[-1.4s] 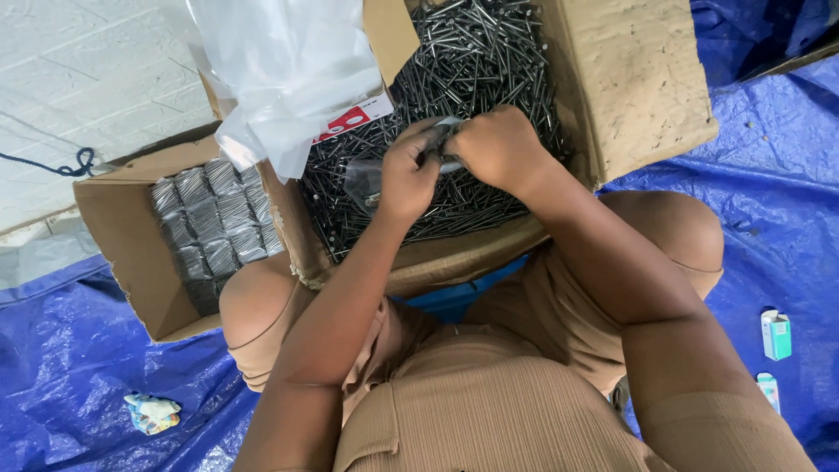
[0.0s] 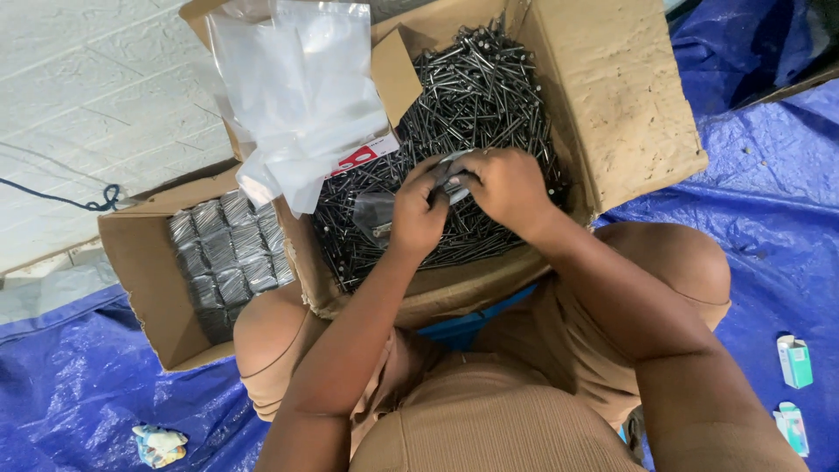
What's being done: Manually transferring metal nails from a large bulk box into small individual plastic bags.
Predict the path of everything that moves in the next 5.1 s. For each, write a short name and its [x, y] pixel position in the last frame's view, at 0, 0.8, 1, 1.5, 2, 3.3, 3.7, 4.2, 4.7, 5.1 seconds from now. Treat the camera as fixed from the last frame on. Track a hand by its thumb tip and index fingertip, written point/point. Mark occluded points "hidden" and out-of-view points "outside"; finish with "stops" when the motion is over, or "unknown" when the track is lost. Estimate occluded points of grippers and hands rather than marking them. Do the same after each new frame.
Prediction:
metal nail: hidden hidden hidden hidden hidden [491, 192] [490, 146] hidden hidden hidden
right hand: [461, 178]/[459, 173] [507, 190]/[499, 186] [498, 183]/[491, 174] [512, 143]/[511, 133] [475, 174]/[467, 175] [510, 189]/[511, 187] [510, 150]/[509, 137] [455, 163]/[451, 166] [478, 180]/[476, 184] [484, 210]/[486, 214]

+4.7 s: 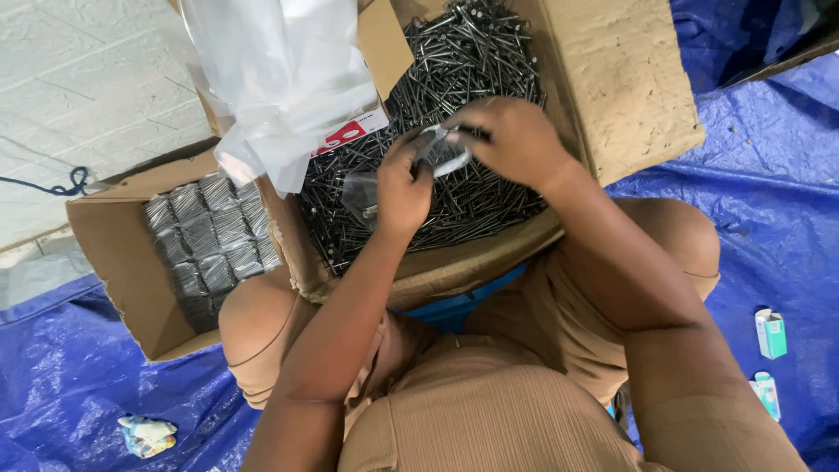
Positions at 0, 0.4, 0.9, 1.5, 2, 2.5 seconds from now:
right hand: [471, 161]/[470, 165] [479, 191]/[481, 195] [468, 186]/[458, 193] [472, 146]/[465, 141] [461, 155]/[454, 160] [479, 194]/[466, 199]

